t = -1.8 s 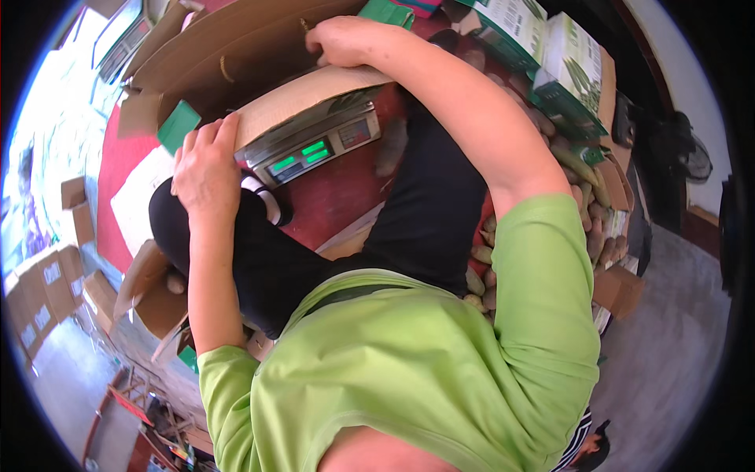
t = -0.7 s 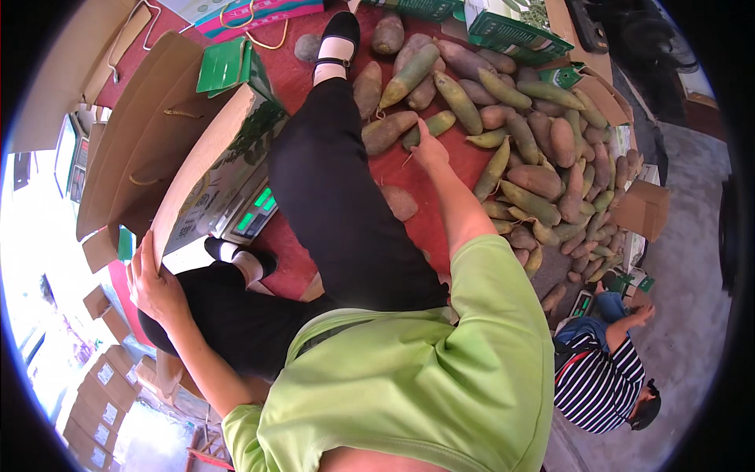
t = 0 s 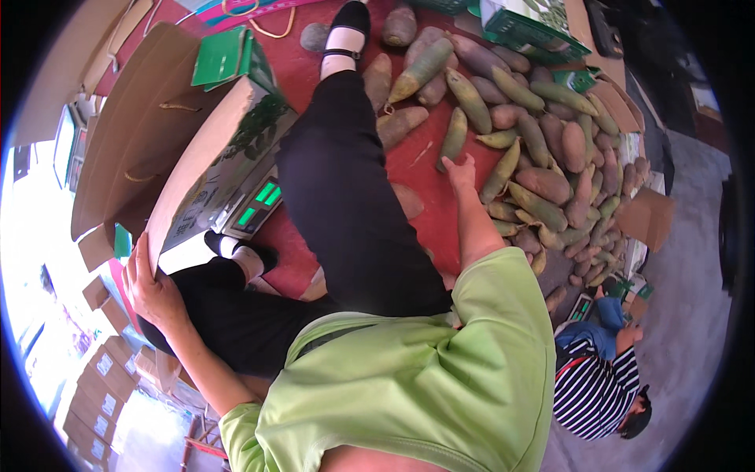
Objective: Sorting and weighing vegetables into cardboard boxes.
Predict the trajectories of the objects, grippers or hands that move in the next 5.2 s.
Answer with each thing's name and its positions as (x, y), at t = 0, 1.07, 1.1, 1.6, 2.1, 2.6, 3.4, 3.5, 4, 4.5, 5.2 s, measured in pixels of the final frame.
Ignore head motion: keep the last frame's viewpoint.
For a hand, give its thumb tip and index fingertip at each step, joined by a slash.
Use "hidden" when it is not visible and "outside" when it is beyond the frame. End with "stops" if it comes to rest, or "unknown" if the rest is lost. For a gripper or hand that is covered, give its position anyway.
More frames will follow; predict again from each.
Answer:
large open cardboard box with rope handles: (183, 147) (155, 183) (153, 186) (157, 180) (169, 162) (185, 153) (179, 151) (177, 152) (166, 175) (163, 191) (165, 172)
green radish: (453, 138) (458, 113) (451, 106) (161, 110) hidden hidden hidden hidden hidden hidden hidden
green radish: (537, 206) (537, 206) (537, 206) (537, 206) (537, 206) (537, 206) (532, 203) (529, 201) (521, 199) (459, 64) hidden
left hand: (148, 266)/(143, 233) (162, 266)/(156, 239) (162, 266)/(157, 239) (163, 260)/(156, 235) (155, 263)/(153, 231) (153, 258)/(150, 227) (151, 259)/(147, 229) (152, 259)/(148, 228) (162, 257)/(154, 230) (161, 255)/(157, 233) (158, 261)/(151, 230)
right hand: (446, 160)/(469, 155) (469, 142)/(467, 138) (470, 135)/(467, 128) (183, 90)/(203, 56) (163, 135)/(156, 119) (455, 168)/(455, 162) (542, 215)/(561, 210) (533, 211)/(547, 204) (532, 200)/(548, 194) (544, 89)/(556, 52) (158, 127)/(155, 96)

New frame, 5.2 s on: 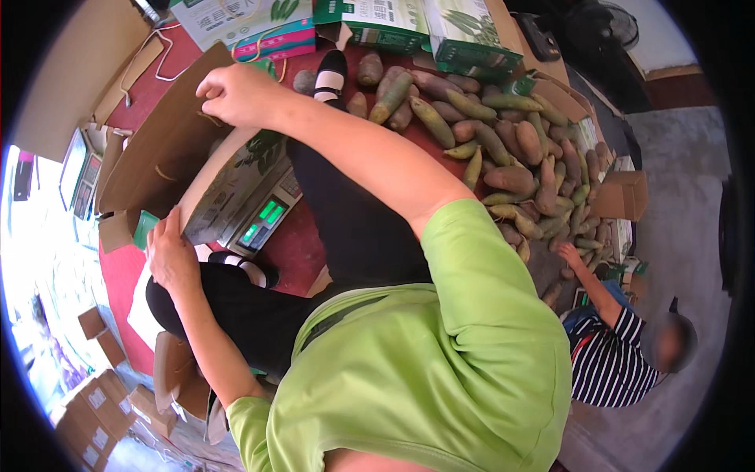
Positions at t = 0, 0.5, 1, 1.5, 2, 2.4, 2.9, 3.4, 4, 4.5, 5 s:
large open cardboard box with rope handles: (195, 159) (206, 153) (204, 152) (204, 148) (199, 152) (198, 160) (196, 166) (196, 158) (208, 151) (198, 154) (197, 160)
green radish: (475, 227) (475, 227) (475, 227) (485, 227) (475, 227) (433, 219) (339, 92) (207, 116) hidden hidden hidden
right hand: (206, 110)/(204, 92) (449, 181)/(451, 177) (460, 243)/(458, 244) (463, 232)/(476, 223) (456, 224)/(463, 221) (431, 216)/(435, 213) (401, 116)/(389, 86) (252, 61)/(254, 54) (425, 237)/(426, 234) (447, 259)/(447, 249) (456, 262)/(454, 257)

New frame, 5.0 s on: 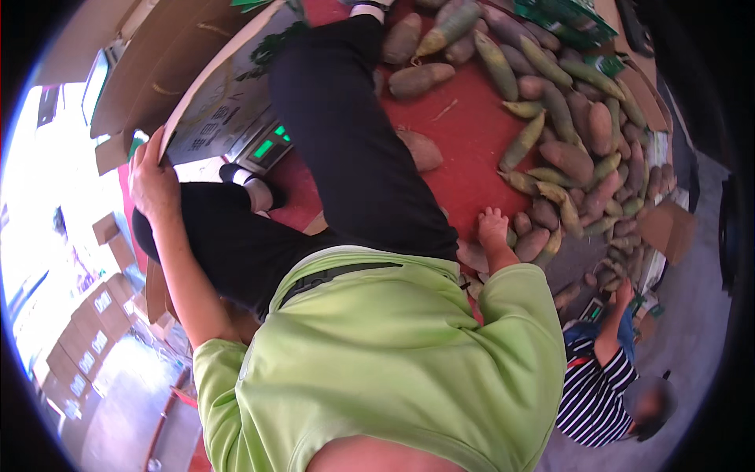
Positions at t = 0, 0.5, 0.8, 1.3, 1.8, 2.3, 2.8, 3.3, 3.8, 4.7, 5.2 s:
large open cardboard box with rope handles: (195, 77) (194, 83) (195, 82) (185, 93) (190, 77) (201, 66) (204, 63) (205, 66) (200, 70) (192, 88) (195, 74)
green radish: (505, 235) (502, 221) (492, 158) outside (186, 66) hidden hidden hidden hidden hidden hidden
green radish: (523, 142) (523, 142) (523, 142) (523, 142) (523, 142) (523, 142) (523, 142) (519, 139) (500, 132) outside (212, 65)
right hand: (484, 226)/(483, 218) (501, 218)/(505, 201) (500, 160)/(508, 139) outside (386, 9)/outside (472, 155)/(478, 150) (510, 160)/(527, 161) (500, 148)/(508, 156) (480, 134)/(483, 142) outside (340, 4)/outside

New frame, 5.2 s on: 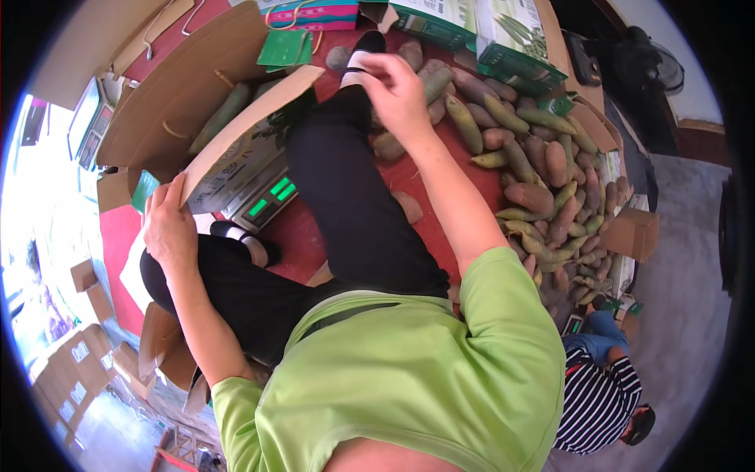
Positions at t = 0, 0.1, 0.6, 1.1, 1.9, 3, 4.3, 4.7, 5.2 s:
large open cardboard box with rope handles: (218, 124) (218, 123) (218, 112) (223, 123) (222, 126) (218, 145) (229, 111) (222, 124) (229, 121)
left hand: (178, 205)/(180, 173) (178, 205)/(180, 173) (175, 206)/(177, 175) (175, 208)/(178, 176) (182, 206)/(182, 176) (182, 200)/(181, 177) (176, 187)/(169, 169) (184, 188)/(176, 170) (182, 193)/(175, 172)
right hand: (359, 78)/(363, 61) (405, 105)/(407, 97) (425, 153)/(426, 150) (401, 106)/(403, 112) (438, 117)/(439, 119) (415, 149)/(414, 142) (445, 170)/(453, 159) (463, 136)/(482, 117) (455, 144)/(468, 128)

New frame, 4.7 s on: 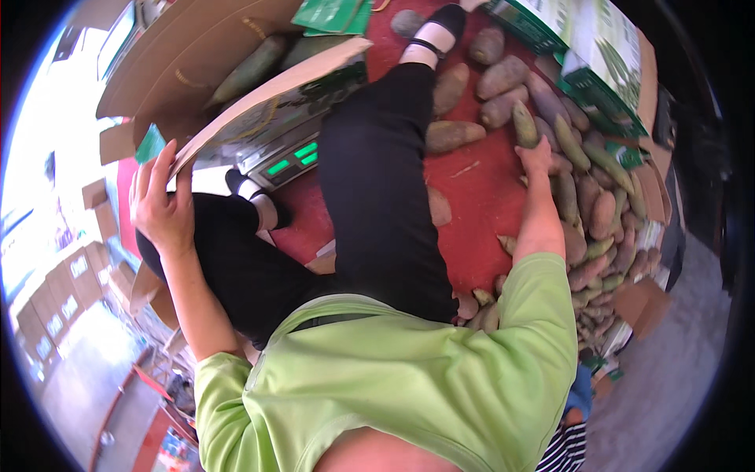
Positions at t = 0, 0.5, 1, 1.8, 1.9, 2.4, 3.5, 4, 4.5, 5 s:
large open cardboard box with rope handles: (236, 88) (244, 87) (237, 86) (205, 106) (205, 104) (209, 117) (214, 121) (250, 93) (255, 83) (241, 93)
smaller open cardboard box of spare radishes: (156, 301) (156, 301) (156, 301) (156, 301) (156, 301) (156, 301) (156, 301) (156, 301) (156, 301) (175, 299)
green radish: (525, 125) (512, 135) (495, 141) (526, 30) outside (191, 139) stops
left hand: (183, 162)/(174, 143) (181, 167)/(172, 145) (186, 166)/(176, 145) (192, 163)/(184, 149) (193, 162)/(186, 148) (194, 161)/(185, 150) (179, 173)/(159, 162) (129, 244)/(120, 240) (197, 280)/(199, 283) (216, 247)/(220, 262)
right hand: (518, 147)/(545, 134) (507, 153)/(527, 139) (490, 161)/(509, 147) (497, 45)/(536, 15) outside outside outside outside outside outside

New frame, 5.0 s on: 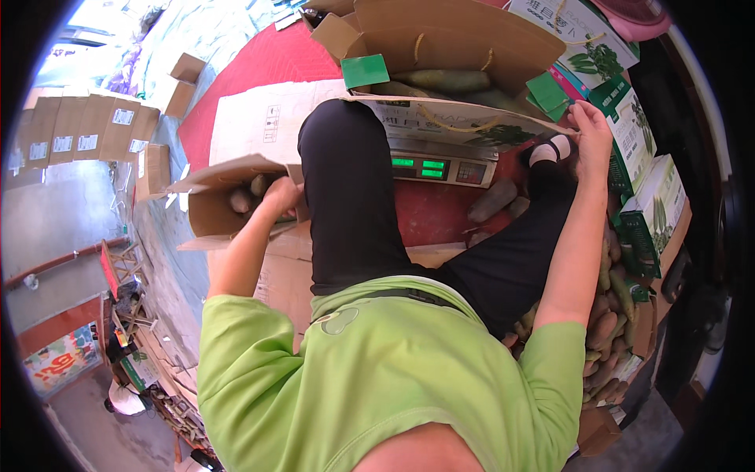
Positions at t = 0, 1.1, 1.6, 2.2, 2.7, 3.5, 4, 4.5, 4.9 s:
large open cardboard box with rope handles: (448, 92) (439, 82) (437, 82) (444, 83) (408, 65) (231, 213) (249, 258) (310, 275) (310, 275)
smaller open cardboard box of spare radishes: (239, 201) (256, 266) (256, 266) (256, 266) hidden hidden hidden hidden hidden
white and green printed radish carton: hidden (664, 205) (664, 205) (664, 205) (664, 205) (664, 205) (664, 205) (664, 205) (668, 235)
left hand: (305, 187)/(296, 202) (279, 360)/(284, 359) (318, 93)/(322, 91) (353, 66)/(357, 72) (306, 75)/(318, 78) (198, 241)/(205, 241) (198, 241)/(200, 237) (185, 187)/(180, 176) (379, 66)/(392, 48)
right hand: (576, 104)/(576, 100) (568, 99)/(571, 100) (543, 99)/(539, 98) (548, 99)/(546, 98) (533, 66)/(528, 61) (280, 202)/(294, 184) (285, 163)/(283, 153) (638, 161)/(649, 156) (664, 212)/(682, 206)

